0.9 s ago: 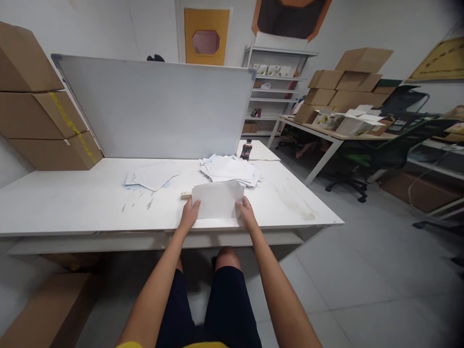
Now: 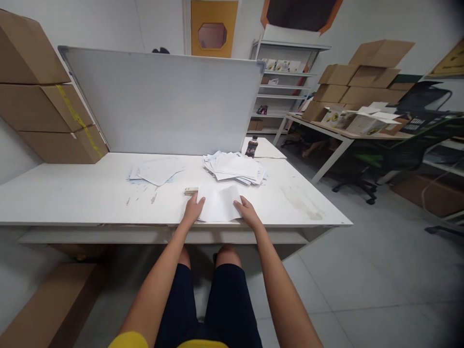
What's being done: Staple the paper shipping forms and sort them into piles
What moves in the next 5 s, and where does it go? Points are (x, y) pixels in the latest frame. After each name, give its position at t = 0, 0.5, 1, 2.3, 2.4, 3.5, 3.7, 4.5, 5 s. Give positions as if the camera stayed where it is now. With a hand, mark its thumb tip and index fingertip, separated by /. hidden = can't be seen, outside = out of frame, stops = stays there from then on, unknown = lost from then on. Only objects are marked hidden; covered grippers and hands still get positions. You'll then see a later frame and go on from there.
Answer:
beige stapler: (191, 190) (188, 191) (198, 191) (197, 191) (197, 191) (198, 193) (199, 193) (201, 195) (195, 194)
set of white shipping forms: (219, 204) (218, 203) (233, 195) (228, 203) (228, 203) (227, 205) (228, 205) (242, 187) (238, 173)
left hand: (203, 198)/(205, 194) (191, 192)/(188, 181) (193, 196)/(193, 186) (192, 197)/(191, 187) (192, 197)/(192, 187) (195, 201)/(202, 190) (195, 201)/(203, 190) (196, 201)/(202, 188) (183, 184)/(186, 177)
right hand: (235, 201)/(233, 201) (240, 201)/(237, 200) (252, 201)/(249, 199) (246, 203)/(244, 203) (246, 203)/(244, 203) (245, 204)/(244, 204) (245, 204)/(244, 203) (256, 184)/(255, 182) (241, 188)/(248, 178)

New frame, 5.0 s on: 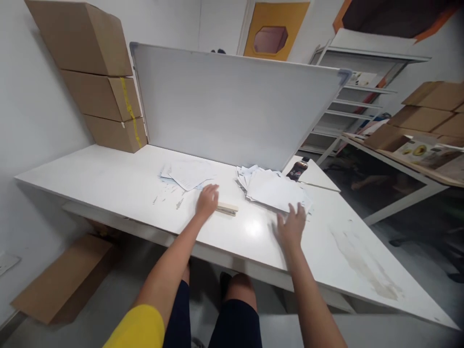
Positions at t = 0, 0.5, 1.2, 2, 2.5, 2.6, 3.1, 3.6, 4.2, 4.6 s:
beige stapler: (225, 208) (225, 208) (225, 208) (225, 208) (225, 208) (225, 208) (225, 208) (225, 208) (232, 201) (230, 204)
set of white shipping forms: (191, 175) (191, 175) (200, 167) (203, 169) (207, 187) (213, 222) (234, 264) (230, 267) (267, 224) (260, 227)
left hand: (215, 192)/(218, 185) (202, 182)/(201, 178) (206, 176)/(204, 170) (202, 178)/(202, 180) (192, 207)/(194, 211) (193, 222)/(193, 230) (198, 265)/(203, 250) (203, 246)/(204, 239) (230, 207)/(235, 196) (231, 208)/(234, 202)
right hand: (281, 214)/(292, 203) (276, 213)/(289, 210) (277, 211)/(289, 209) (276, 213)/(288, 210) (281, 221)/(298, 212) (280, 234)/(280, 221) (259, 270)/(260, 258) (264, 273)/(264, 263) (292, 240)/(291, 236) (288, 239)/(286, 235)

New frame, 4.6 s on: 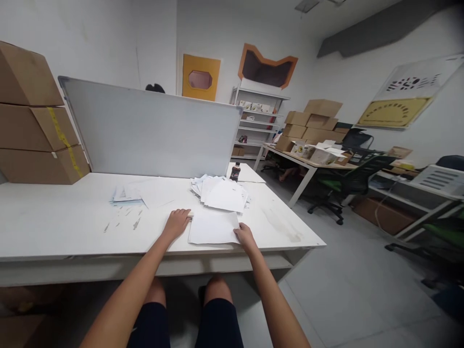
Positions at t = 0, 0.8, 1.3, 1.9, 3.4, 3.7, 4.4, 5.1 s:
beige stapler: (188, 216) (191, 218) (192, 223) (192, 223) (195, 222) hidden hidden hidden
set of white shipping forms: (214, 227) (210, 226) (213, 226) (224, 195) stops
set of white shipping forms: hidden hidden hidden (158, 194) (148, 191) (199, 216) (203, 219) (203, 212)
left hand: (188, 218)/(191, 212) (191, 221)/(194, 211) (196, 224)/(194, 212) (192, 225)/(191, 223) (195, 225)/(193, 222) (189, 219)/(189, 225) (185, 220)/(184, 219) (187, 223)/(186, 214)
right hand: (235, 230)/(234, 228) (232, 230)/(229, 227) (236, 228)/(233, 224) (196, 188)/(198, 182) (153, 198)/(150, 202) (222, 231)/(218, 231) (226, 224)/(226, 222) unknown

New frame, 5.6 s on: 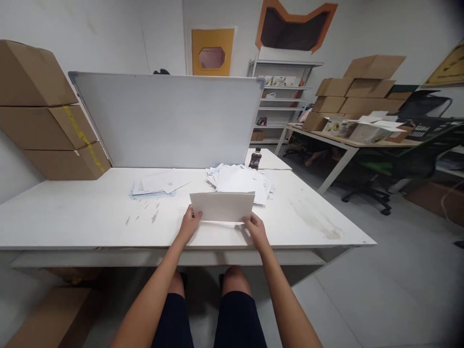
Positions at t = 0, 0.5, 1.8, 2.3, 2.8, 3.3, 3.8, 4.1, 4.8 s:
beige stapler: hidden (204, 210) (208, 205) (202, 203) (203, 208) (203, 214) (201, 218) (200, 223) (200, 223)
set of white shipping forms: (222, 206) (236, 220) (235, 221) (236, 202) (238, 185) stops
set of white shipping forms: hidden (163, 184) (163, 184) (163, 184) (163, 184) (160, 186) (190, 183) (243, 222) (231, 266)
left hand: (199, 211)/(197, 206) (205, 212)/(205, 201) (208, 218)/(217, 208) (210, 214)/(212, 200) (211, 216)/(211, 207) (208, 219)/(211, 214) unknown
right hand: (244, 218)/(242, 217) (265, 233)/(264, 234) (259, 232)/(259, 234) unknown

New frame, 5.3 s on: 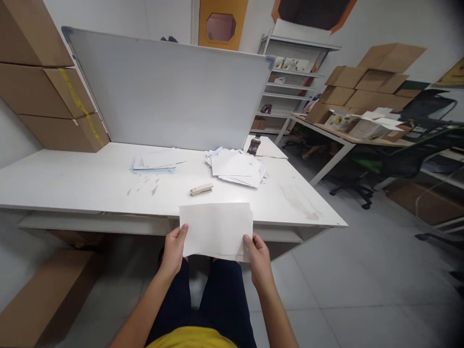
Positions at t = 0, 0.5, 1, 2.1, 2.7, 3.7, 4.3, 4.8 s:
set of white shipping forms: (216, 230) (215, 193) (218, 195) (231, 196) (230, 195) (226, 195) (237, 165) (240, 166)
left hand: (188, 224)/(192, 227) (195, 194)/(194, 195) (196, 198)/(197, 193) (193, 193)/(200, 183) (198, 193)/(205, 183) (203, 192)/(210, 186) (208, 190)/(204, 190) (209, 194)/(205, 191)
right hand: (244, 237)/(243, 234) (234, 198)/(234, 197) (239, 202)/(238, 199) (254, 204)/(252, 202) (252, 203)/(250, 200) (245, 201)/(244, 200) (235, 160)/(240, 160) (149, 172)/(153, 166)

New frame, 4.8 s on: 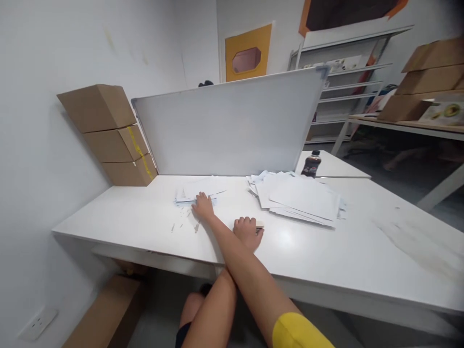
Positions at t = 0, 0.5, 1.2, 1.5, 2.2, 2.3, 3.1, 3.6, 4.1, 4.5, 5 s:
beige stapler: (257, 228) (256, 223) (255, 220) (251, 219) (242, 216) (242, 216) hidden hidden hidden hidden hidden
set of printed white shipping forms: (202, 189) (199, 190) (209, 175) (282, 230) (293, 237) (295, 239) (281, 228) (289, 230) (288, 229) (280, 227) (287, 227)
left hand: (263, 229)/(256, 225) (261, 226)/(254, 222) (260, 223)/(256, 220) (264, 221)/(266, 215) (254, 223)/(261, 220) (253, 222)/(260, 217) (246, 214)/(237, 211) (253, 221)/(245, 216) (247, 219)/(241, 219) (237, 214)/(233, 211) (248, 218)/(250, 210)
right hand: (193, 201)/(195, 194) (193, 197)/(193, 198) (238, 184)/(242, 175) (308, 239)/(317, 232) (320, 241)/(332, 231) (322, 242)/(335, 233) (302, 232)/(299, 225) (308, 241)/(305, 231) (300, 237)/(301, 223) (305, 237)/(302, 231) (321, 240)/(318, 223)

